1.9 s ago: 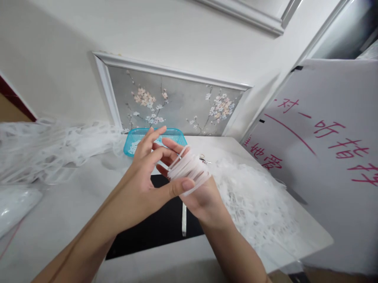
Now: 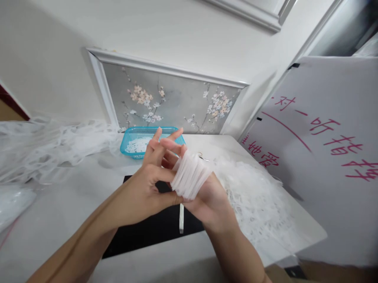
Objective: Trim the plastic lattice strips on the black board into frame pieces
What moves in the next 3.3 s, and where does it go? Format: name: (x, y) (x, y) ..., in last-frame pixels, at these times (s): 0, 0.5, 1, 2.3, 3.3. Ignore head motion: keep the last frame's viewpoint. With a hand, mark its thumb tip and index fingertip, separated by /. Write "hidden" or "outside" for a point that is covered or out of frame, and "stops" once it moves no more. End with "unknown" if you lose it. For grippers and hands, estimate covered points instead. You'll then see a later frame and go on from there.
stack of white plastic frame pieces: (191, 175) (178, 165) (176, 168) (170, 176) (151, 152)
left hand: (193, 194)/(188, 196) (187, 182)/(181, 178) (183, 195)/(175, 188) (178, 196)/(184, 180) (148, 131)/(163, 143)
right hand: (180, 144)/(163, 143) (173, 160)/(171, 148) (161, 168)/(156, 175) unknown

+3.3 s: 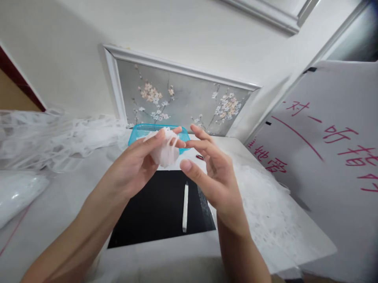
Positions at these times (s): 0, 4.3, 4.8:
white plastic lattice strip: hidden (91, 67) (142, 134)
left hand: (164, 127)/(177, 140) outside (74, 72)/(91, 88)
right hand: (182, 161)/(182, 147) (181, 155)/(182, 136) (199, 143)/(196, 150)

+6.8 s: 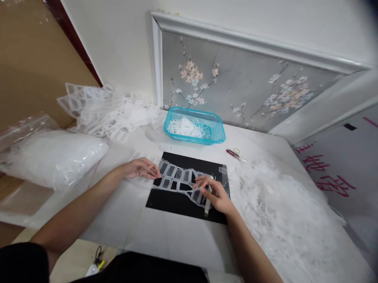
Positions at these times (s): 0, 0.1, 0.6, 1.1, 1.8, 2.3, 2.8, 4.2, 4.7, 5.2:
slim white craft knife: (208, 204) (208, 204) (208, 204) (208, 204) (208, 204) (208, 204) (214, 198) (213, 205) stops
small white plastic scrap: hidden hidden hidden hidden hidden hidden hidden hidden (248, 200) (210, 174)
left hand: (153, 168)/(151, 175) (153, 171)/(147, 176) (171, 173)/(176, 170) (175, 174)/(176, 176) (173, 188)/(172, 191) (174, 177)/(176, 179) (201, 196)/(199, 192) (199, 179)/(199, 172) (199, 176)/(197, 171) (196, 181)/(197, 183)
right hand: (201, 188)/(202, 191) (212, 184)/(213, 187) (191, 180)/(191, 170) (194, 180)/(192, 178) (210, 172)/(206, 176) (237, 170)/(237, 171) (206, 196)/(207, 193) (210, 181)/(205, 178) (242, 198)/(241, 198) (211, 171)/(212, 173)

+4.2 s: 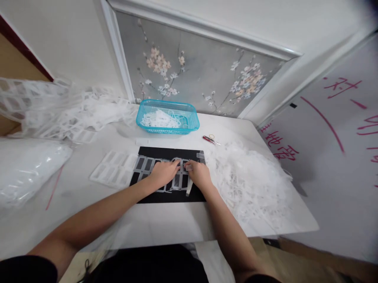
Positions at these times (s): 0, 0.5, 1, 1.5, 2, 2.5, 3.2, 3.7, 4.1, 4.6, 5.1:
small white plastic scrap: hidden (219, 176) (187, 160) (188, 160) (188, 164) hidden hidden hidden hidden hidden hidden
left hand: (179, 167)/(179, 161) (178, 165)/(177, 161) (176, 170)/(178, 172) (185, 191)/(188, 191) (188, 174)/(189, 172) (254, 154)/(273, 129) (127, 159)/(130, 151) (119, 152)/(120, 154) (102, 147)/(107, 145) (134, 159)/(137, 162) (135, 160)/(136, 163)
right hand: (189, 167)/(185, 166) (215, 175)/(215, 175) (188, 158)/(189, 159) (189, 158)/(191, 160) (186, 164)/(186, 165) unknown

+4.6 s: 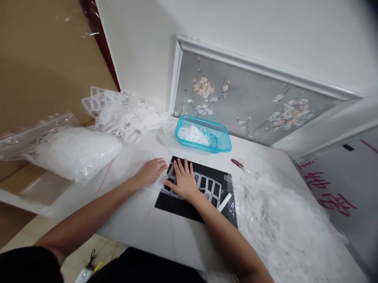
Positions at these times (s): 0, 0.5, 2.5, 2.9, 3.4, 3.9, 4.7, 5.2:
white plastic lattice strip: (177, 180) (178, 181) (176, 180) (176, 181) (176, 183) (178, 182) (184, 182) (186, 184)
left hand: (167, 166)/(167, 169) (167, 167)/(167, 169) (133, 135)/(135, 142) (144, 143)/(142, 150) (153, 168)/(151, 166) (154, 171)/(149, 168) (181, 159)/(182, 153) (187, 172)/(185, 171)

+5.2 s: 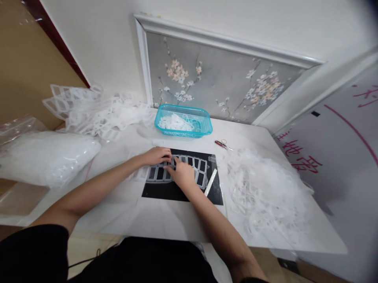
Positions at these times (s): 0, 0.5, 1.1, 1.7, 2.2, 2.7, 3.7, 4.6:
few thin white plastic frames: hidden hidden hidden hidden hidden (176, 153) (189, 173) (181, 173)
left hand: (172, 159)/(170, 159) (159, 138)/(159, 140) (184, 170)/(184, 169) (171, 176)/(174, 161) (156, 142)/(155, 141) (173, 149)/(171, 146) (180, 172)/(190, 167) (179, 173)/(189, 161)
right hand: (166, 165)/(174, 157) (172, 158)/(175, 154) (239, 146)/(239, 160) (209, 174)/(210, 172) (272, 154)/(271, 155) (201, 154)/(203, 144) (216, 155)/(178, 156) (218, 156)/(181, 156)

